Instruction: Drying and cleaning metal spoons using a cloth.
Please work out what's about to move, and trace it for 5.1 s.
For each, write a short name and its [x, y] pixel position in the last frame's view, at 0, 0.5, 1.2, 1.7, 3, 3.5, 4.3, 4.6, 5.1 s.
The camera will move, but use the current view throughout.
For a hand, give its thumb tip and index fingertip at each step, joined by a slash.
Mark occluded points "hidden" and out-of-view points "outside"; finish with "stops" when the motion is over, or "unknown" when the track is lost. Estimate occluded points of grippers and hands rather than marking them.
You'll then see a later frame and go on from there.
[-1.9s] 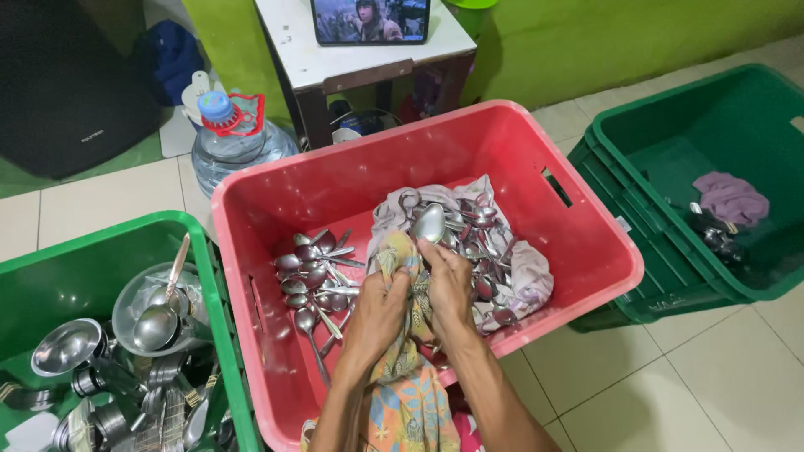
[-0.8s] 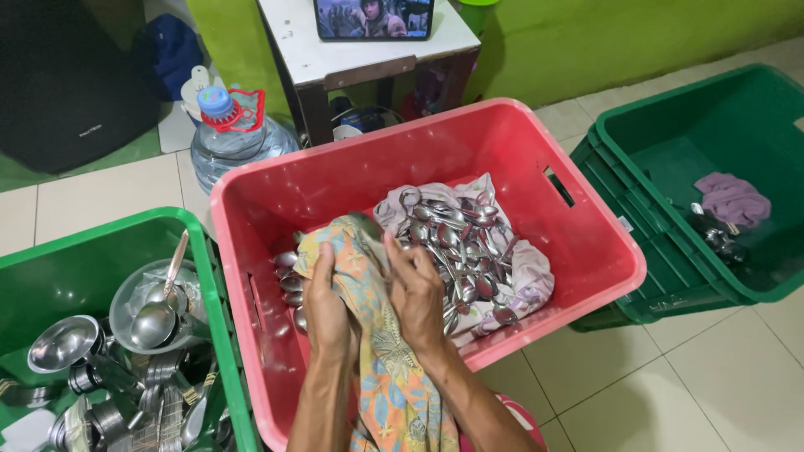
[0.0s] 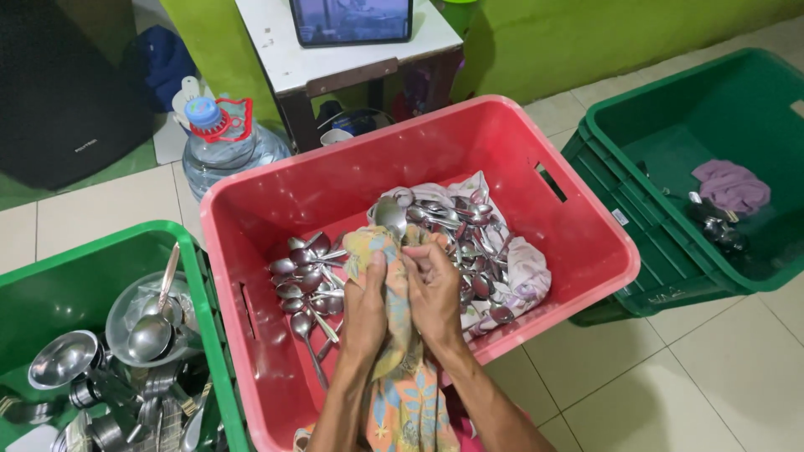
yellow and orange floral cloth: [397, 345] [388, 344] [394, 353] [407, 365] [369, 326] [367, 333] [366, 340] [358, 344] [362, 322]
metal spoon: [394, 229] [382, 237] [421, 252] [443, 232] hidden hidden hidden hidden hidden
metal spoon: hidden hidden hidden hidden hidden hidden [361, 240] [332, 243] [331, 247]
left hand: [385, 258]/[398, 264] [363, 259]/[374, 258] [399, 275]/[403, 283] [417, 291]/[422, 315] [315, 264]/[341, 271] [320, 260]/[343, 265] [341, 262]/[356, 257] [317, 262]/[332, 246] [317, 257]/[329, 257]
right hand: [403, 260]/[398, 252] [398, 262]/[390, 251] [425, 252]/[415, 252] [450, 209]/[439, 217] [448, 232]/[451, 229] [460, 178]/[464, 198] [383, 247]/[355, 256] [365, 289]/[341, 274] [373, 299]/[378, 291]

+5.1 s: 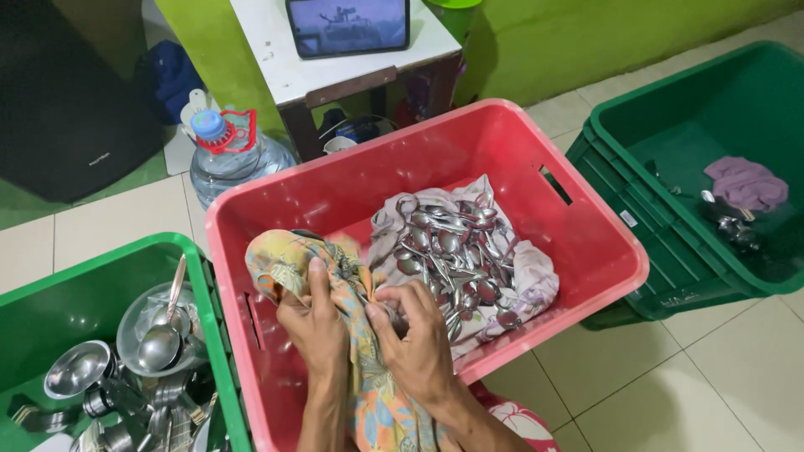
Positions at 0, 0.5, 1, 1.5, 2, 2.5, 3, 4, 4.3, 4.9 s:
yellow and orange floral cloth: [362, 333] [362, 345] [366, 343] [371, 344] [353, 342] [359, 348] [377, 346] [382, 340] [385, 351] [387, 356]
metal spoon: [329, 257] [347, 274] [365, 290] [370, 260] [338, 264] [343, 258] [347, 250] [355, 236] [362, 239] [394, 244]
left hand: [315, 267]/[328, 266] [348, 264]/[355, 268] [341, 263]/[346, 287] [300, 268]/[329, 259] [271, 274]/[299, 255] [294, 283]/[322, 270] [373, 270]/[380, 280] [327, 262]/[354, 257] [334, 258]/[351, 268] [367, 273]/[379, 294]
right hand: [372, 309]/[377, 301] [376, 308]/[366, 306] [376, 304]/[371, 304] [406, 286]/[395, 265] [373, 306]/[362, 277] [371, 298]/[367, 275] [388, 291]/[379, 276] [385, 297]/[378, 277] [392, 293]/[382, 252] [423, 261]/[406, 249]

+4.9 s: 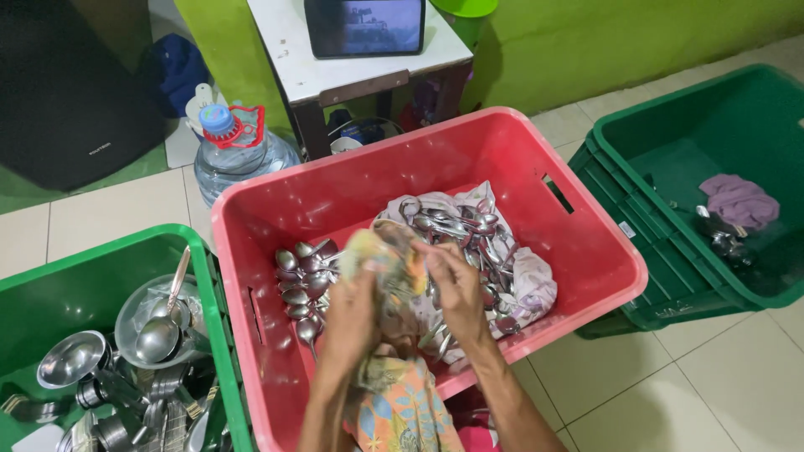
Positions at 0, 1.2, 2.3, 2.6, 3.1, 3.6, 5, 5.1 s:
yellow and orange floral cloth: [392, 352] [400, 350] [398, 351] [395, 348] [397, 347] [351, 344] [409, 378] [405, 382]
metal spoon: [402, 241] [488, 238] [409, 256] [401, 250] [387, 241] [370, 298] [490, 258] [489, 234]
left hand: [374, 269]/[385, 291] [367, 279]/[391, 292] [368, 272]/[393, 272] [381, 272]/[397, 274] [394, 271]/[396, 279] [278, 233]/[251, 257] [423, 305]/[405, 299] [428, 309]/[422, 303]
right hand: [431, 258]/[414, 247] [507, 220]/[477, 230] [415, 266]/[405, 252] [419, 297]/[408, 306] [410, 274]/[416, 305] [413, 319]/[428, 343] [521, 220]/[491, 237] [507, 198]/[493, 217]

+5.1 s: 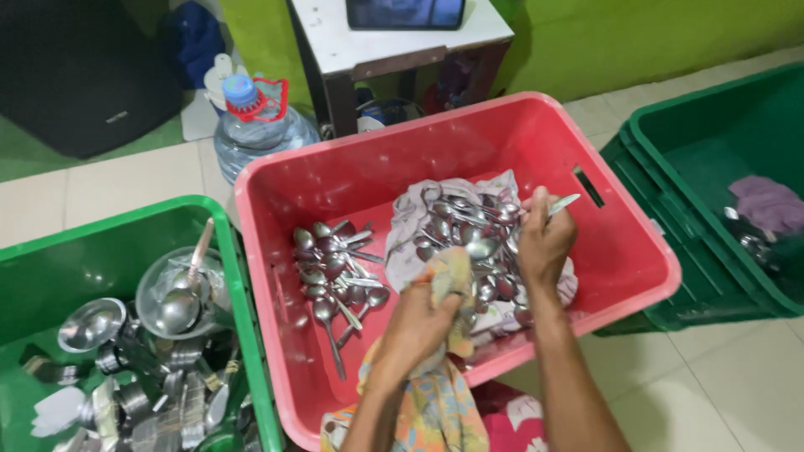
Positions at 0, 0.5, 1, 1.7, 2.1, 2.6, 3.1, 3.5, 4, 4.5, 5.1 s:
yellow and orange floral cloth: [425, 370] [430, 388] [391, 340] [398, 332] [397, 329] [397, 324] [397, 327] [407, 339] [412, 349] [401, 336] [411, 343]
metal spoon: hidden hidden hidden hidden hidden hidden hidden [497, 200] [407, 246] hidden hidden
left hand: [453, 300]/[444, 293] [466, 310]/[452, 323] [328, 252]/[332, 258] [340, 253]/[354, 252] [347, 252]/[362, 259] [347, 252]/[359, 260] [346, 250]/[358, 261] [377, 244]/[390, 278] [356, 234]/[384, 236] [390, 257]/[410, 263] [390, 261]/[396, 249]
right hand: [540, 193]/[523, 211] [375, 213]/[376, 215] [482, 217]/[490, 219] [477, 255]/[480, 251] [476, 251]/[478, 253] [480, 258]/[481, 253] [482, 207]/[484, 215] [503, 201]/[508, 203] [420, 261]/[413, 241] [411, 286]/[406, 269] [413, 273]/[402, 262]

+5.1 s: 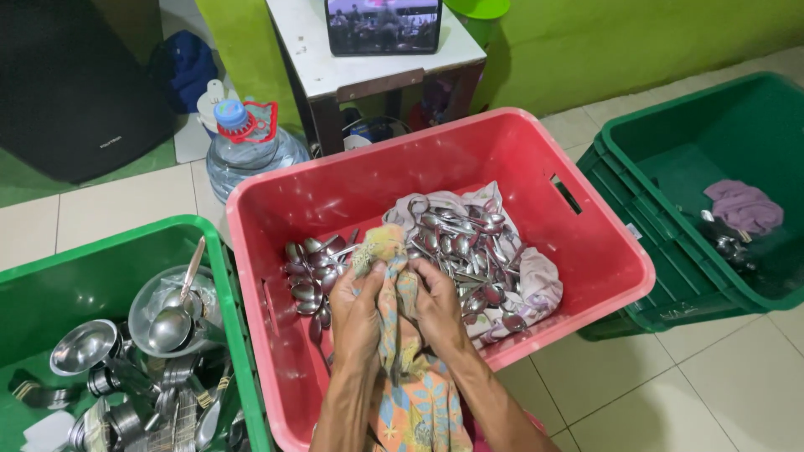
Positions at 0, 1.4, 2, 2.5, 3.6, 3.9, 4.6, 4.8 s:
yellow and orange floral cloth: [402, 349] [398, 345] [402, 342] [392, 336] [402, 337] [401, 332] [394, 343] [402, 339]
metal spoon: hidden hidden [406, 238] [385, 255] [394, 259] [392, 249] [402, 245] [419, 232]
left hand: [379, 270]/[385, 258] [350, 271]/[361, 267] [372, 267]/[386, 270] [335, 267]/[353, 258] [358, 259]/[372, 249] [359, 265]/[376, 264] [379, 273]/[396, 274] [372, 274]/[392, 269]
right hand: [402, 281]/[391, 271] [408, 289]/[404, 297] [426, 275]/[420, 278] [414, 289]/[408, 288] [414, 291]/[405, 280] [415, 286]/[409, 261] [404, 279]/[401, 252] [427, 276]/[430, 258]

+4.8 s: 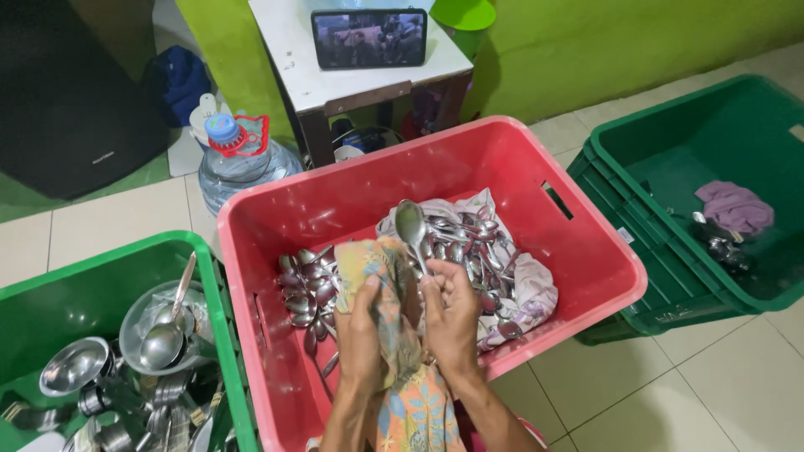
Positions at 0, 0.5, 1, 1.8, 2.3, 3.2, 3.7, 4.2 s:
yellow and orange floral cloth: [400, 349] [395, 348] [398, 354] [402, 366] [402, 362] [409, 357] [388, 363] [357, 359]
metal spoon: [416, 241] [390, 258] [395, 246] [397, 249] [389, 266] [441, 227] hidden hidden
left hand: [370, 284]/[390, 279] [353, 268]/[366, 250] [355, 272]/[393, 273] [395, 278]/[404, 316] [366, 276]/[380, 286] [377, 279]/[405, 284] [314, 280]/[323, 279] [263, 300]/[291, 291]
right hand: [424, 285]/[427, 267] [407, 300]/[405, 289] [411, 288]/[412, 271] [405, 304]/[401, 290] [403, 294]/[400, 304] [440, 278]/[438, 269] [487, 255]/[483, 249] [416, 298]/[426, 299]

